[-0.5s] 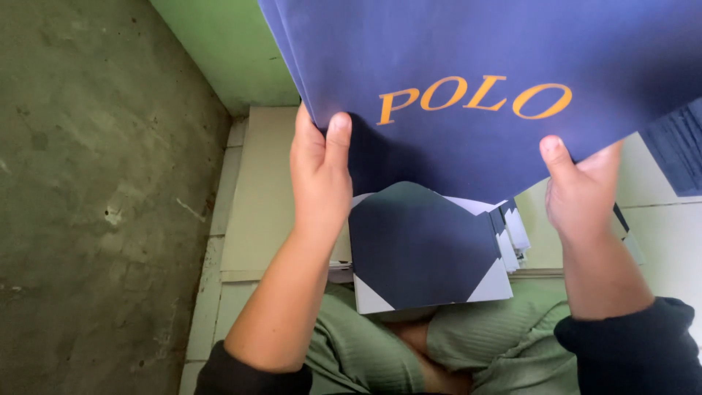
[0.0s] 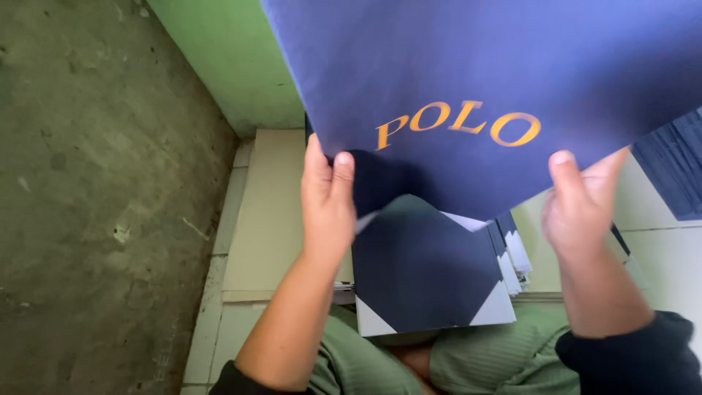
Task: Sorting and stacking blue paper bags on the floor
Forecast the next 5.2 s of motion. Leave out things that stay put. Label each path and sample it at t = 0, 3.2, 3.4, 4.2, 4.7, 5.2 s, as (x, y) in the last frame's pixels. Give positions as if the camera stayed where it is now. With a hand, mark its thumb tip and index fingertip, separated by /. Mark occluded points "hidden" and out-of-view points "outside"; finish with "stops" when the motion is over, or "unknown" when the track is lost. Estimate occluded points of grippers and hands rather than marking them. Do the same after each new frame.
bundle of navy POLO paper bags: (461, 93) hidden hidden (617, 350) stops
bundle of navy POLO paper bags: (422, 258) (422, 258) (422, 258) (422, 258) (414, 195) (374, 197)
left hand: (346, 157)/(345, 126) (544, 313)/(554, 283) (505, 296)/(516, 269) (375, 266)/(364, 247) (373, 265)/(364, 262) (387, 268)/(393, 256)

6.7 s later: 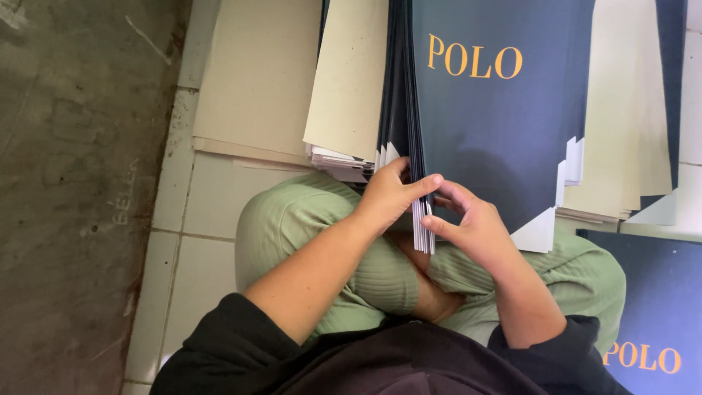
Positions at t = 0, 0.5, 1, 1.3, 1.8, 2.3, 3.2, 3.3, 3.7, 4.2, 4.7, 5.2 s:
left hand: (436, 176)/(421, 167) (439, 177)/(434, 165) (438, 183)/(437, 163) (435, 179)/(432, 162) (434, 176)/(429, 161) stops
right hand: (424, 223)/(432, 186) (436, 216)/(438, 180) (433, 221)/(438, 174) (469, 208)/(467, 152) (428, 221)/(442, 171) (474, 209)/(463, 165) (460, 222)/(444, 171) (463, 220)/(442, 180) (440, 220)/(438, 175) (427, 225)/(435, 176) (435, 222)/(438, 179) (454, 218)/(441, 174)

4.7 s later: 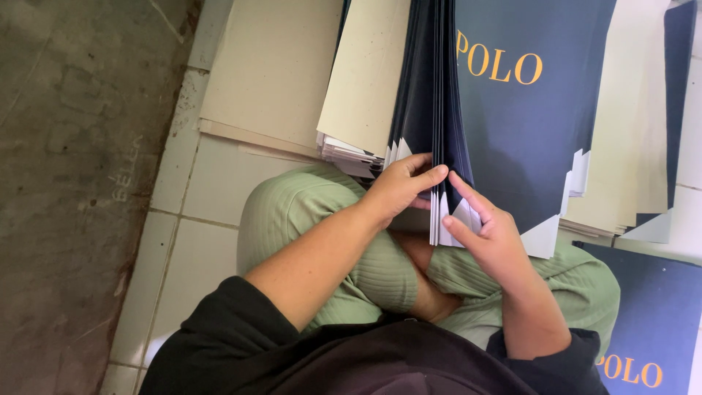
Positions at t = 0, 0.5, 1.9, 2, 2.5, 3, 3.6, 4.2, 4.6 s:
bundle of navy POLO paper bags: (510, 97) (510, 97) (511, 94) (511, 94) (519, 82) (514, 65) (515, 68) (526, 77) (521, 83)
left hand: (448, 167)/(443, 160) (447, 168)/(442, 159) (441, 158)/(441, 156) (436, 152)/(441, 156) (409, 130)/(420, 129) (412, 149)/(420, 140) (441, 162)/(441, 152) (430, 167)/(428, 167) (455, 189)/(440, 193)
right hand: (446, 225)/(452, 182) (465, 222)/(456, 176) (470, 218)/(453, 180) (452, 219)/(450, 177) (487, 193)/(465, 145) (442, 173)/(432, 147) (458, 173)/(451, 163) (488, 186)/(474, 179) (486, 210)/(475, 201)

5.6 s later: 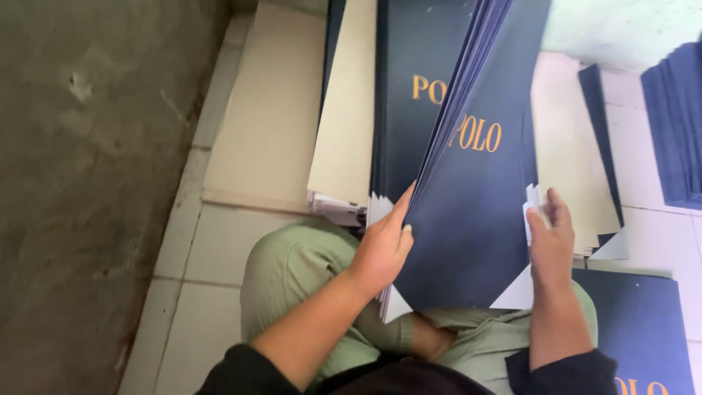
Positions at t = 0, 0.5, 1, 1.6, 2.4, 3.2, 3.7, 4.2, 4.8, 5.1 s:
bundle of navy POLO paper bags: (477, 148) (522, 110) (579, 94) (597, 45) (497, 138) (495, 224) outside outside outside outside
left hand: (406, 234)/(412, 186) (402, 216)/(403, 177) (430, 130)/(413, 93) (436, 86)/(423, 35) (412, 167)/(405, 150) (439, 235)/(437, 234) (619, 297)/(605, 289) (568, 286)/(573, 294) (611, 278)/(594, 288) (586, 272)/(564, 261)
right hand: (532, 216)/(543, 194) (580, 202)/(587, 168) (620, 175)/(657, 143) (627, 137)/(701, 93) (558, 206)/(570, 186) (568, 368)/(564, 352) unknown

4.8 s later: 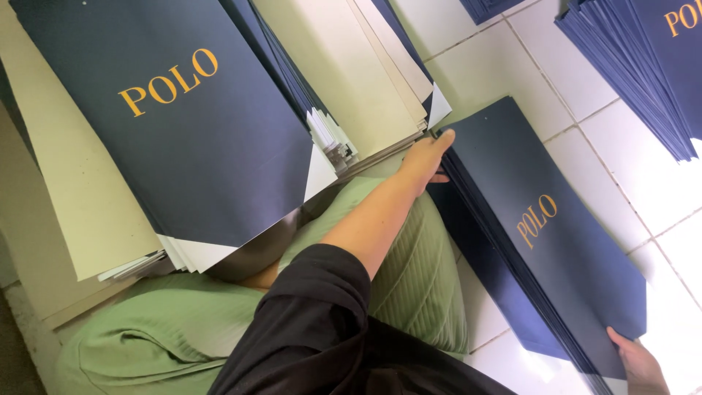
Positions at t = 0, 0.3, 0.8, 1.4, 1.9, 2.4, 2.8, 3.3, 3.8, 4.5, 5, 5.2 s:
bundle of navy POLO paper bags: (543, 230) (546, 225) (539, 230) (550, 225) (540, 230) (540, 222) (532, 221) (532, 222) (526, 217) (527, 220) (530, 218) (538, 222)
left hand: (450, 134)/(452, 149) (440, 137)/(424, 135) (424, 133)/(405, 124) (499, 214)/(450, 193) (481, 221)/(474, 218) (500, 225)/(489, 211) (501, 223)/(505, 218) (492, 218)/(500, 214) (485, 209)/(486, 209) (484, 230)/(486, 216) (472, 220)/(467, 205) (474, 220)/(470, 204)
right hand: (610, 330)/(623, 332) (629, 322)/(644, 319) (614, 329)/(620, 322) (666, 340)/(666, 341) (615, 327)/(621, 331) (509, 267)/(522, 225) (529, 262)/(519, 229) (530, 256)/(522, 230) (521, 257)/(515, 231) (524, 257)/(522, 240) (695, 240)/(695, 250) (569, 270)/(565, 244)

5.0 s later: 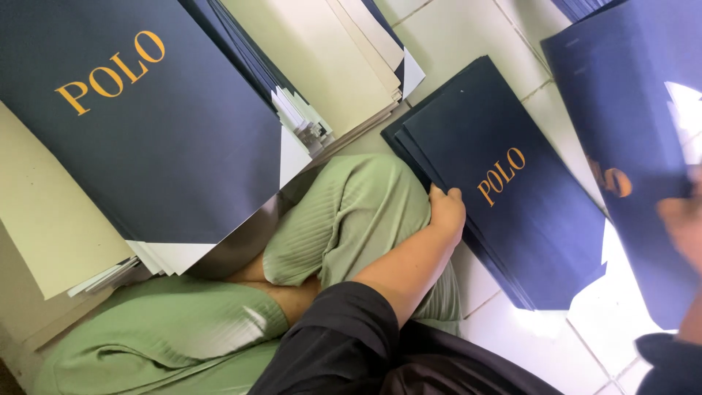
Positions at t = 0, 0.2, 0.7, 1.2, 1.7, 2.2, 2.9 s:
bundle of navy POLO paper bags: (510, 187) (518, 190) (517, 195) (512, 204) (514, 201) (522, 175) (522, 197)
left hand: (453, 194)/(447, 179) (455, 195)/(450, 179) (439, 202)/(435, 200) (443, 191)/(428, 202) (451, 185)/(420, 191) (453, 180)/(422, 179) (490, 124)/(475, 93)
right hand: (668, 193)/(667, 204) (551, 235)/(546, 210) (491, 239)/(485, 217) (544, 131)/(571, 124) (532, 130)/(539, 122) (396, 149)/(399, 126) (621, 221)/(648, 227)

